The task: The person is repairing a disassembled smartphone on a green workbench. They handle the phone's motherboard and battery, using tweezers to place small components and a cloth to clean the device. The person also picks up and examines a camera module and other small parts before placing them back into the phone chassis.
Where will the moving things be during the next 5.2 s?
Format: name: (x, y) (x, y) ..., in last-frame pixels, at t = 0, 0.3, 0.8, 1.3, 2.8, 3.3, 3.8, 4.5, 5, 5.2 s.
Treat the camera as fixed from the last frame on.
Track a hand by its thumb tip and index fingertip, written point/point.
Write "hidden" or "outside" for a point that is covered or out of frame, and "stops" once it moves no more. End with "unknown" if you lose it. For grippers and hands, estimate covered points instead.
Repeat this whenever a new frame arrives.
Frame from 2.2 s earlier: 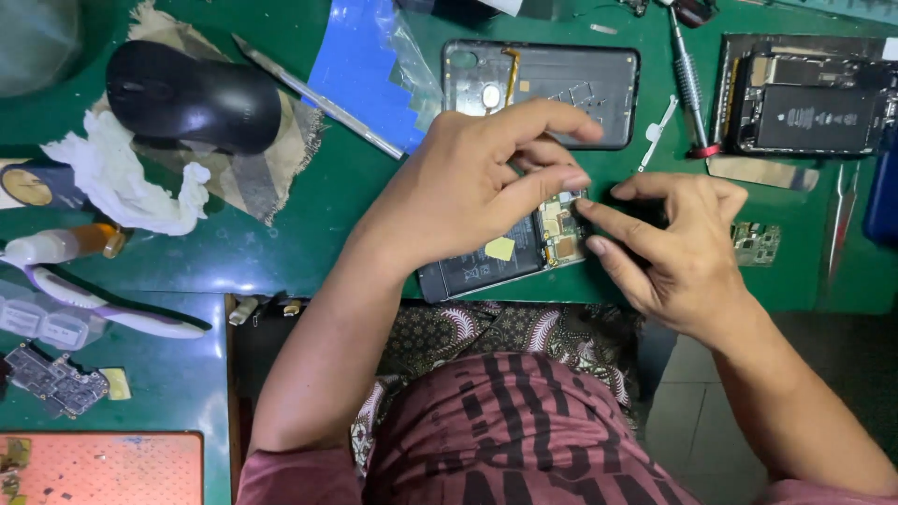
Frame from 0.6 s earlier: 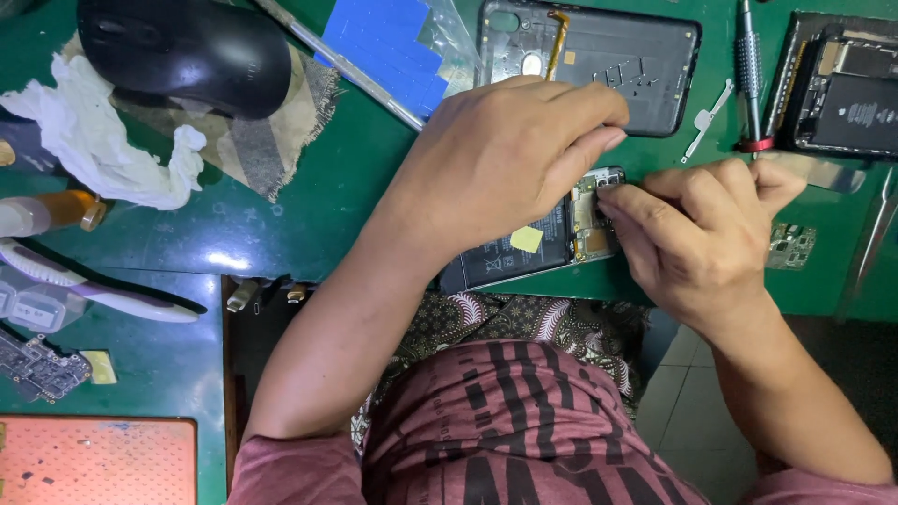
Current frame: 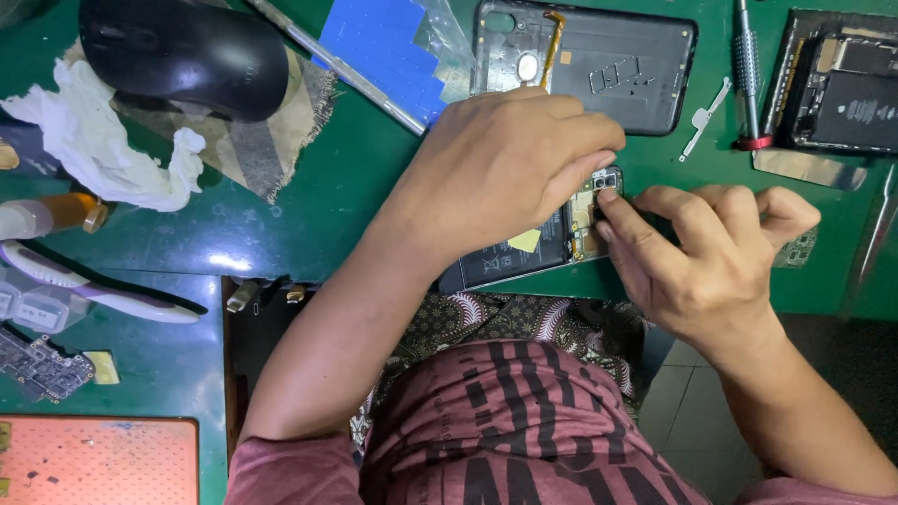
opened smartphone chassis with battery and yellow sticker: (530, 241) (530, 241) (561, 227) (554, 232) (611, 428) (624, 428) (617, 416) (591, 413) stops
left hand: (599, 155)/(587, 153) (611, 146)/(614, 143) (589, 282)/(606, 175) (604, 309)/(587, 224) (623, 436)/(645, 388) (642, 452)/(665, 404) (631, 425)/(655, 381) (605, 393)/(623, 353) (618, 409)/(626, 366) (613, 404)/(620, 360)
right hand: (598, 217)/(604, 197) (596, 211)/(610, 204) (685, 291)/(694, 248) (699, 376)/(730, 334) outside/(816, 476) (664, 439)/(683, 346) (641, 405)/(657, 340) (653, 381)/(639, 349) (645, 384)/(632, 354) (645, 382)/(632, 352)

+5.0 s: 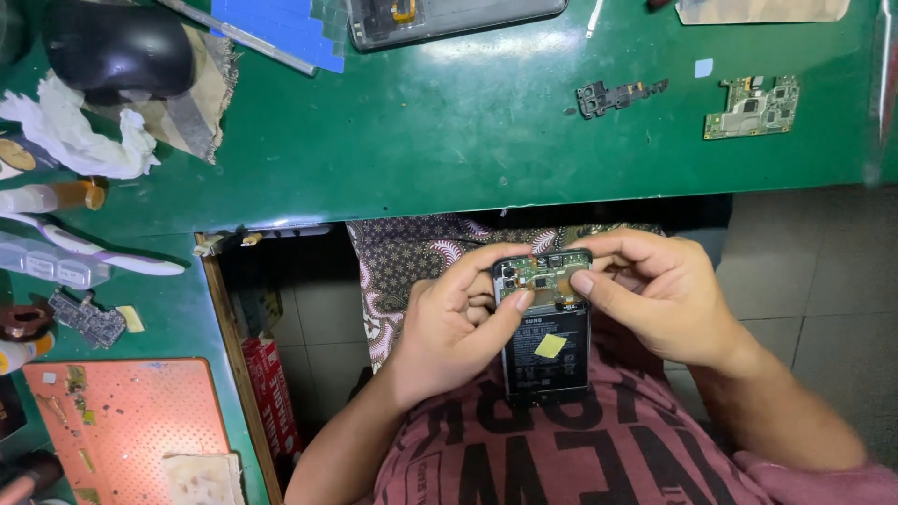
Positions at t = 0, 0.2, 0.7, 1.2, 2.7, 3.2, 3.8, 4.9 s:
opened smartphone chassis with battery and yellow sticker: (544, 328) (544, 327) (550, 382) (530, 380) (530, 331) (532, 334) (542, 316) (411, 163)
left hand: (525, 296)/(531, 253) (526, 295)/(528, 250) (520, 379)/(520, 317) (483, 374)/(518, 319) (518, 283)/(523, 248) (520, 290)/(528, 252) (517, 277)/(529, 279) (203, 173)/(127, 118)
right hand: (579, 280)/(566, 253) (580, 278)/(566, 251) (602, 352)/(581, 303) (604, 372)/(576, 313) (566, 279)/(558, 241) (569, 285)/(560, 246) (587, 271)/(588, 230) (569, 280)/(564, 259)

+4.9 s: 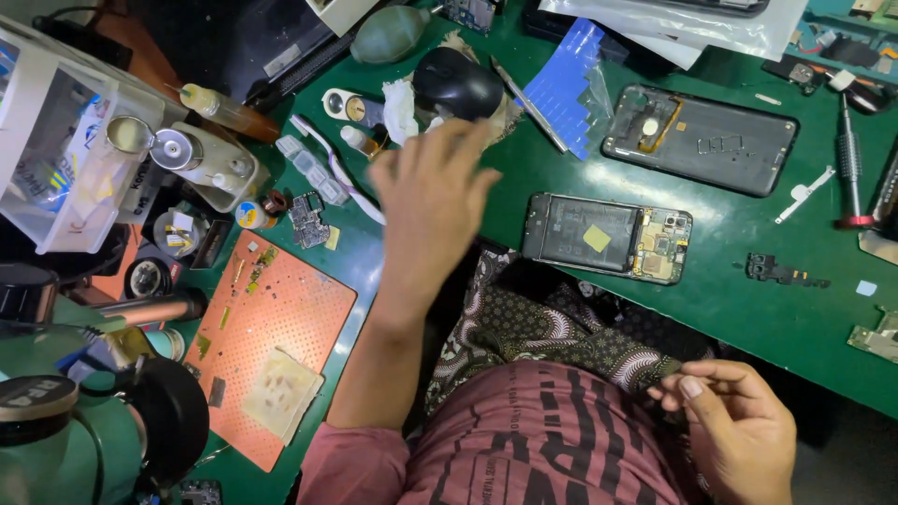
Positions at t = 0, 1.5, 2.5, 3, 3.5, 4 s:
crumpled white tissue: (400, 112) (606, 341) (608, 345) (616, 356) (605, 349) (602, 350)
left hand: (494, 173)/(484, 125) (649, 384)/(673, 282) (639, 373)/(652, 325) (641, 376)/(669, 333) (640, 361)/(643, 341) (639, 365)/(646, 354)
right hand: (685, 386)/(688, 368) (668, 363)/(666, 351) (657, 360)/(656, 359) (672, 362)/(659, 360) (653, 364)/(662, 355) (653, 374)/(655, 364)

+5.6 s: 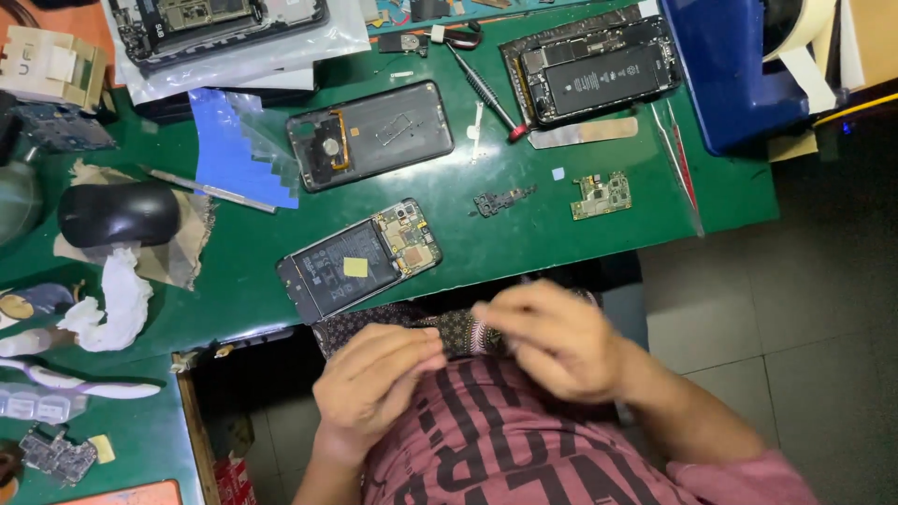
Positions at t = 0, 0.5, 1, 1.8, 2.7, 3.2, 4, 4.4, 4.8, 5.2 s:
opened smartphone chassis with battery and yellow sticker: (359, 261) (359, 261) (359, 261) (359, 261) (359, 261) (349, 246) stops
metal tweezers with red grip: (679, 166) (677, 139) (632, 203) (507, 383) (496, 272) (444, 231) (433, 222) (425, 224) (409, 234) (422, 232)
tiny white tissue wad: hidden (391, 365) (398, 344) (411, 375) (428, 247) (398, 219) (394, 216) stops
left hand: (447, 360)/(440, 345) (397, 385)/(379, 347) (392, 351)/(383, 320) (421, 389)/(382, 307) (388, 288)/(357, 241) (399, 258)/(381, 232) (394, 243)/(372, 213) (396, 246)/(370, 219) stops
right hand: (514, 335)/(484, 310) (676, 170)/(694, 124) (733, 298)/(714, 278) (507, 404)/(493, 365) (479, 264)/(484, 253) (435, 243)/(439, 232) (425, 243)/(426, 225) (419, 240)/(418, 225) (407, 247)/(408, 231) (418, 246)/(419, 225)

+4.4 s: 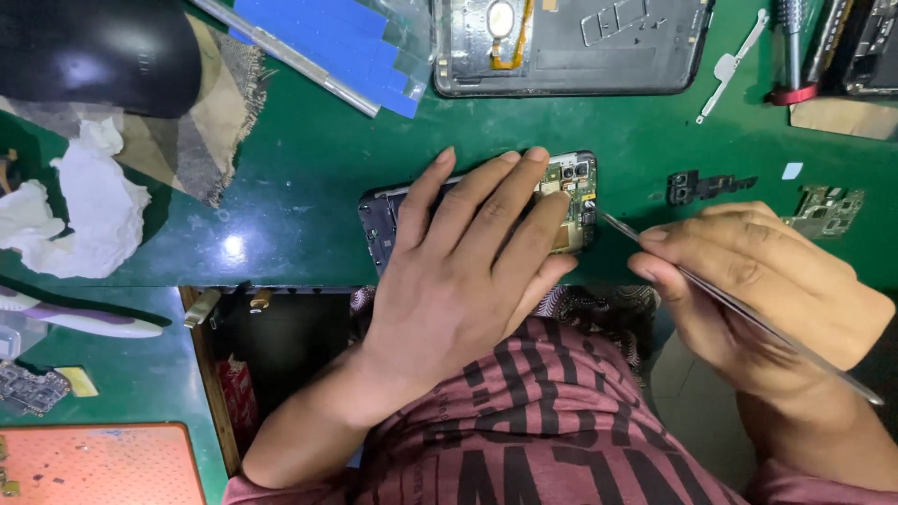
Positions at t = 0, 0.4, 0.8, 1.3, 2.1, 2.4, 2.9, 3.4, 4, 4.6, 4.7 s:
opened smartphone chassis with battery and yellow sticker: (485, 216) (484, 217) (485, 215) (483, 213) (485, 215) (484, 215) (482, 215) (485, 215) (485, 214) (508, 218) (511, 218)
metal tweezers with red grip: (738, 306) (713, 319) (734, 323) (723, 315) (745, 301) (735, 316) (736, 313) (742, 313) (797, 279) (803, 315) (806, 316)
tiny white tissue wad: (589, 205) (589, 206) (590, 208) (591, 204) (591, 201) (590, 204) (590, 199) (593, 205) (662, 201) (659, 233) (661, 234)
left hand: (581, 253)/(559, 202) (578, 253)/(556, 203) (579, 251)/(554, 203) (579, 253)/(550, 210) (581, 254)/(547, 215) (581, 256)/(544, 222) (580, 252)/(546, 225) (584, 255)/(545, 218) (582, 256)/(542, 215) (599, 238)/(575, 223) (602, 236)/(578, 224)
right hand: (636, 267)/(646, 245) (617, 276)/(635, 257) (635, 280)/(655, 252) (629, 263)/(639, 250) (644, 259)/(663, 243) (637, 268)/(646, 256) (637, 262)/(650, 252) (643, 266)/(659, 258) (778, 269)/(766, 255) (782, 305)/(771, 281) (783, 305)/(771, 283)

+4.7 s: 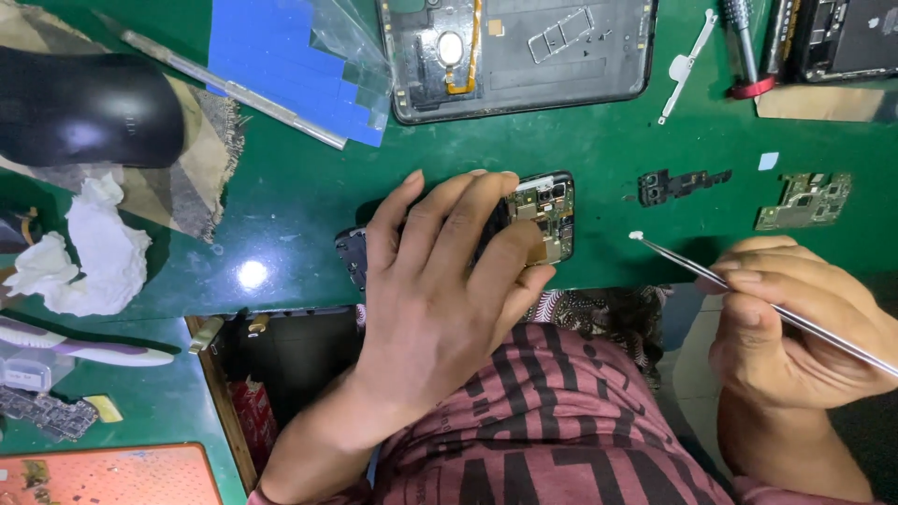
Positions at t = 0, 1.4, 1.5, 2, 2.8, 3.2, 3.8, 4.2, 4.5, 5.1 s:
opened smartphone chassis with battery and yellow sticker: (470, 234) (514, 270) (512, 271) (507, 266) (497, 249) (493, 257) (546, 415) (603, 472) (584, 474) (574, 463)
metal tweezers with red grip: (779, 309) outside stops
tiny white tissue wad: (636, 236) outside outside outside outside outside outside outside hidden hidden
small black camera module: hidden hidden hidden hidden (807, 206) (709, 256) (710, 272) (710, 325) (663, 422) (606, 420)
left hand: (554, 245)/(528, 236) (504, 333)/(482, 224) (504, 333)/(481, 226) (510, 324)/(462, 226) (496, 313)/(456, 204) (492, 324)/(468, 183) (584, 487)/(518, 352) (621, 487)/(594, 404) (590, 440)/(562, 439) (586, 432)/(591, 371)
right hand: (747, 299)/(738, 278) (864, 219)/(882, 223) (860, 216)/(872, 218) (806, 200)/(833, 187) (846, 200)/(847, 201) (725, 248)/(735, 262) (714, 271)/(725, 269) (727, 328)/(723, 325) (669, 434)/(682, 428) (613, 438)/(619, 423)

